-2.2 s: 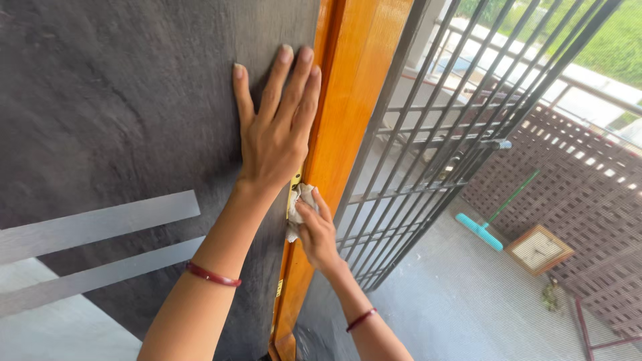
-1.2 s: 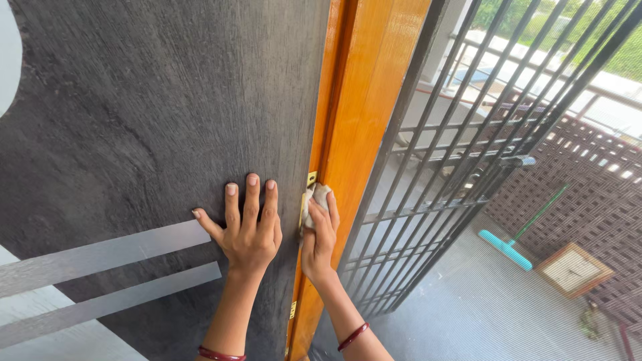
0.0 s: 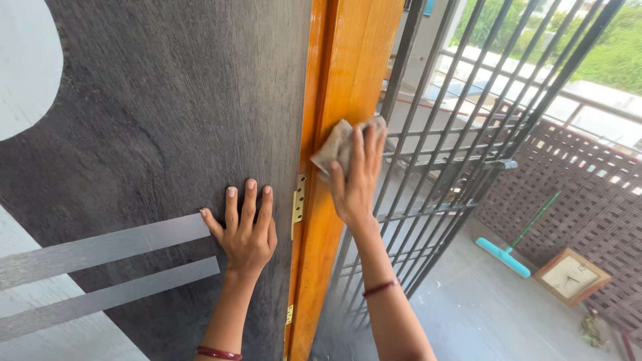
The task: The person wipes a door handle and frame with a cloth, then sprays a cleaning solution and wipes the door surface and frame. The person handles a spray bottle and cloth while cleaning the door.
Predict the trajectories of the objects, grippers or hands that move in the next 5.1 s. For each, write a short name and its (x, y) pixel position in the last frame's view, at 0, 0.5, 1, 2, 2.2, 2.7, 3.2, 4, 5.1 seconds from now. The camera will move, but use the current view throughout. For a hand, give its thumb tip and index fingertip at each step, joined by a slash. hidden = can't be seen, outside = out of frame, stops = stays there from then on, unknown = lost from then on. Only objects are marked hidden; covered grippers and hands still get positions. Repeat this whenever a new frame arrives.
beige cleaning cloth: (343, 147) (342, 164) (332, 200) (331, 242) (323, 197) (305, 212) (305, 225) (302, 265) (308, 256)
left hand: (266, 208)/(269, 188) (271, 208)/(273, 188) (269, 208)/(271, 189) (266, 221)/(266, 200) (267, 228)/(267, 206) (270, 231)/(271, 211) (270, 232)/(271, 213) (267, 240)/(268, 219) (289, 262)/(268, 242)
right hand: (337, 163)/(359, 131) (319, 171)/(348, 146) (310, 209)/(337, 188) (331, 249)/(344, 220) (313, 216)/(328, 186) (288, 230)/(304, 205) (286, 244)/(296, 217) (302, 286)/(298, 260) (296, 275)/(293, 255)

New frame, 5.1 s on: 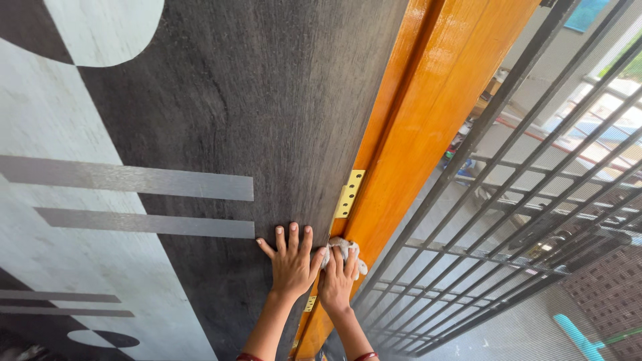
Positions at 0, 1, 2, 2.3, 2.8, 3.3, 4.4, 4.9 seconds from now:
beige cleaning cloth: (343, 254) (340, 250) (320, 304) (375, 219) (364, 231) (349, 265) (344, 253) (320, 289)
left hand: (322, 252)/(309, 227) (305, 255)/(303, 231) (302, 267)/(301, 240) (318, 250)/(316, 224) (322, 243)/(320, 221) (321, 241)/(319, 220) (329, 237)/(314, 216) (323, 244)/(314, 227)
right hand: (326, 268)/(329, 247) (337, 268)/(342, 245) (335, 309)/(342, 288) (364, 233)/(382, 218) (341, 240)/(354, 226) (328, 276)/(336, 262) (315, 265)/(324, 247) (302, 302)/(305, 291)

